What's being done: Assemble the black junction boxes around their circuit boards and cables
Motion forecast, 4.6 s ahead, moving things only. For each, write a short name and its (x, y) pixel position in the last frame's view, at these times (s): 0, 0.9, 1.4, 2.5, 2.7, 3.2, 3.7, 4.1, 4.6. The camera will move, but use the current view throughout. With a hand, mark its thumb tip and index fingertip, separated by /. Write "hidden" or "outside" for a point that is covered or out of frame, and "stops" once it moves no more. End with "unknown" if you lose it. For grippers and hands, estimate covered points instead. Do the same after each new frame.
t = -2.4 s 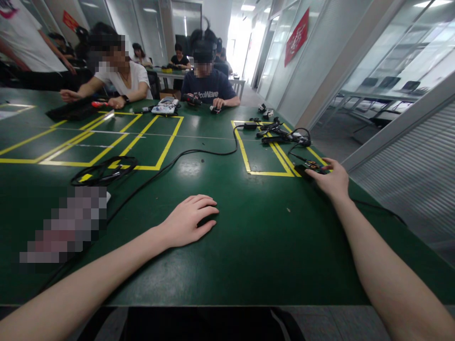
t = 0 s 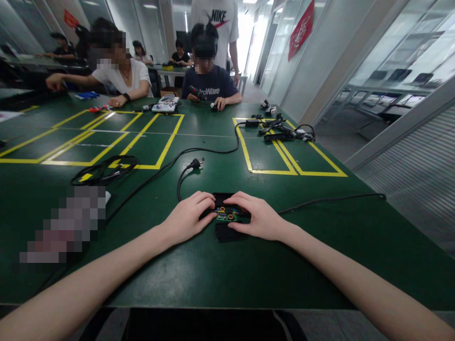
black junction box base: (231, 234) (226, 227) (226, 226) (226, 229) (224, 219) (222, 213) stops
left hand: (214, 213)/(214, 213) (212, 208)/(212, 208) (211, 206)/(211, 206) (216, 231)/(219, 217) (214, 222)/(215, 209) (206, 207)/(210, 209) (205, 211)/(211, 210) (211, 218)/(215, 190) (208, 216)/(215, 186)
right hand: (230, 225)/(222, 206) (223, 220)/(222, 200) (233, 223)/(234, 202) (245, 224)/(251, 226) (241, 217)/(245, 219) (239, 210)/(235, 211) (239, 206)/(240, 211) (231, 199)/(230, 193) (232, 200)/(231, 191)

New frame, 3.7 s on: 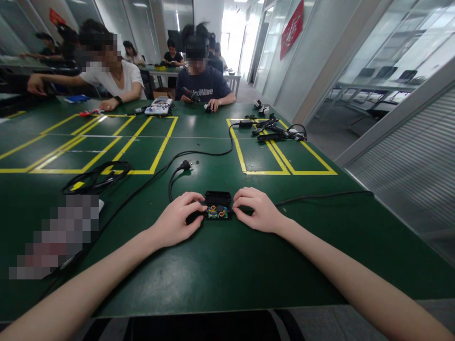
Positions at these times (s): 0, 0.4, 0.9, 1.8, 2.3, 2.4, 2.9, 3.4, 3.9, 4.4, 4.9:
black junction box base: (218, 217) (220, 217) (219, 217) (219, 219) (219, 222) (219, 224) (221, 228) (218, 227) (210, 226) (217, 224) (216, 225)
black junction box lid: (218, 198) (217, 198) (218, 198) (219, 211) (219, 215) (220, 217) (222, 220) (219, 219) (210, 219) (218, 217) (216, 217)
left hand: (201, 215)/(206, 213) (206, 222)/(209, 194) (204, 219)/(210, 190) (206, 221)/(211, 214) (207, 220)/(215, 209) (207, 220)/(213, 213) (219, 231)/(213, 221) (218, 229)/(218, 213) (218, 225)/(217, 228) (217, 229)/(214, 217) (217, 230)/(217, 209)
right hand: (234, 208)/(235, 213) (226, 201)/(225, 195) (227, 202)/(226, 193) (228, 212)/(223, 202) (223, 224)/(214, 208) (221, 229)/(215, 211) (222, 231)/(216, 221) (220, 229)/(218, 219) (226, 226)/(214, 223) (220, 228)/(218, 218) (220, 225)/(219, 215)

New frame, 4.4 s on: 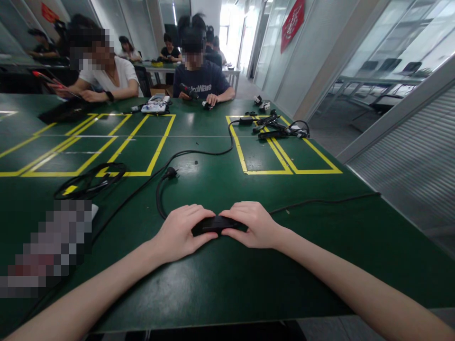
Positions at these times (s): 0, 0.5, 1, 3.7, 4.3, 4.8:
black junction box base: (218, 227) (216, 228) (217, 230) (300, 168) (301, 169) (293, 171)
black junction box lid: (218, 222) (216, 221) (217, 222) (309, 161) (311, 162) (305, 166)
left hand: (217, 234)/(214, 221) (217, 235)/(217, 212) (196, 226)/(203, 224) (209, 231)/(215, 230) stops
right hand: (220, 233)/(218, 221) (220, 230)/(219, 219) (217, 231)/(211, 218) (318, 162)/(315, 163) (307, 164)/(326, 151) (294, 172)/(301, 166)

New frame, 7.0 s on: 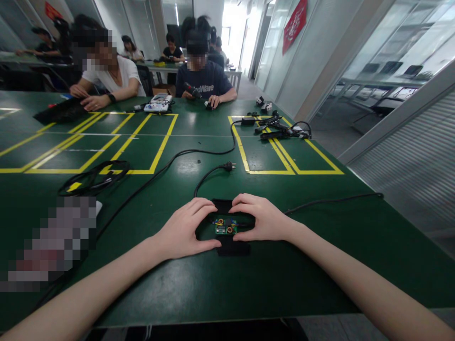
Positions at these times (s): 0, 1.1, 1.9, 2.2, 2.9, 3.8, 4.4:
green circuit board with black power cables: (226, 226) (221, 216) (220, 214) (221, 217) (221, 213) (224, 224) (222, 225)
black junction box base: (234, 248) (225, 234) (225, 235) (225, 235) (225, 235) (224, 229) (223, 230)
left hand: (219, 243)/(219, 213) (208, 225)/(213, 210) (201, 214)/(204, 212) (204, 217)/(208, 206) (202, 211)/(206, 208) (202, 222)/(205, 224) (202, 223)/(203, 226)
right hand: (232, 239)/(228, 216) (222, 224)/(220, 211) (242, 213)/(245, 217) (241, 219)/(243, 218) (239, 219)/(238, 212) (243, 221)/(241, 222) (241, 223)/(241, 225)

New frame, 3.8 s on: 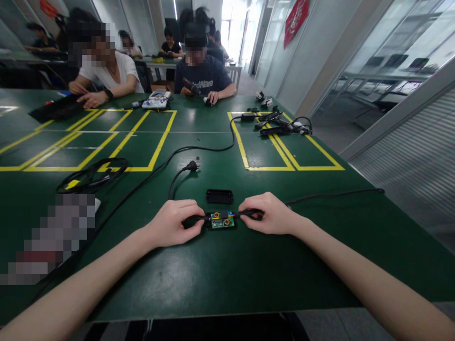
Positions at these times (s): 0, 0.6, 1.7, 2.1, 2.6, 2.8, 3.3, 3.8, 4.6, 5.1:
left hand: (201, 219)/(204, 221) (200, 220)/(202, 223) (201, 222)/(203, 226) (203, 223)/(203, 228) (202, 221)/(202, 225) (201, 215)/(201, 217) (208, 228)/(211, 204) (207, 226)/(211, 210) stops
right hand: (242, 218)/(240, 219) (240, 219)/(240, 222) (239, 223)/(242, 226) (237, 219)/(242, 226) (234, 218)/(239, 221) (234, 210)/(233, 209) (233, 205)/(225, 205) (235, 205)/(225, 194) (233, 204)/(228, 198) (233, 206)/(235, 198)

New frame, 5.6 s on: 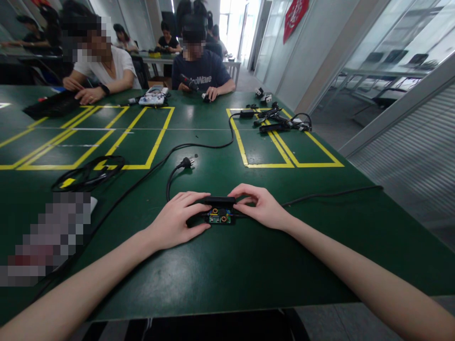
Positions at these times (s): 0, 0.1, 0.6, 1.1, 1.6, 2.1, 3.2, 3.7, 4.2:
black junction box lid: (220, 202) (222, 205) (221, 209) (222, 212) (222, 216) (222, 221) (217, 221) (218, 219) (216, 215)
left hand: (206, 223)/(212, 211) (206, 223)/(210, 214) (208, 223)/(209, 208) (208, 222)/(210, 213) (213, 223)/(216, 213) (220, 230)/(213, 223) (221, 231)/(212, 226) (219, 232)/(209, 220) (219, 226)/(210, 216)
right hand: (233, 207)/(228, 201) (234, 209)/(230, 205) (236, 211)/(231, 213) (234, 220)/(222, 209) (222, 226)/(218, 213) (221, 235)/(218, 218) (232, 220)/(215, 216) (224, 230)/(215, 216) (222, 233)/(207, 217)

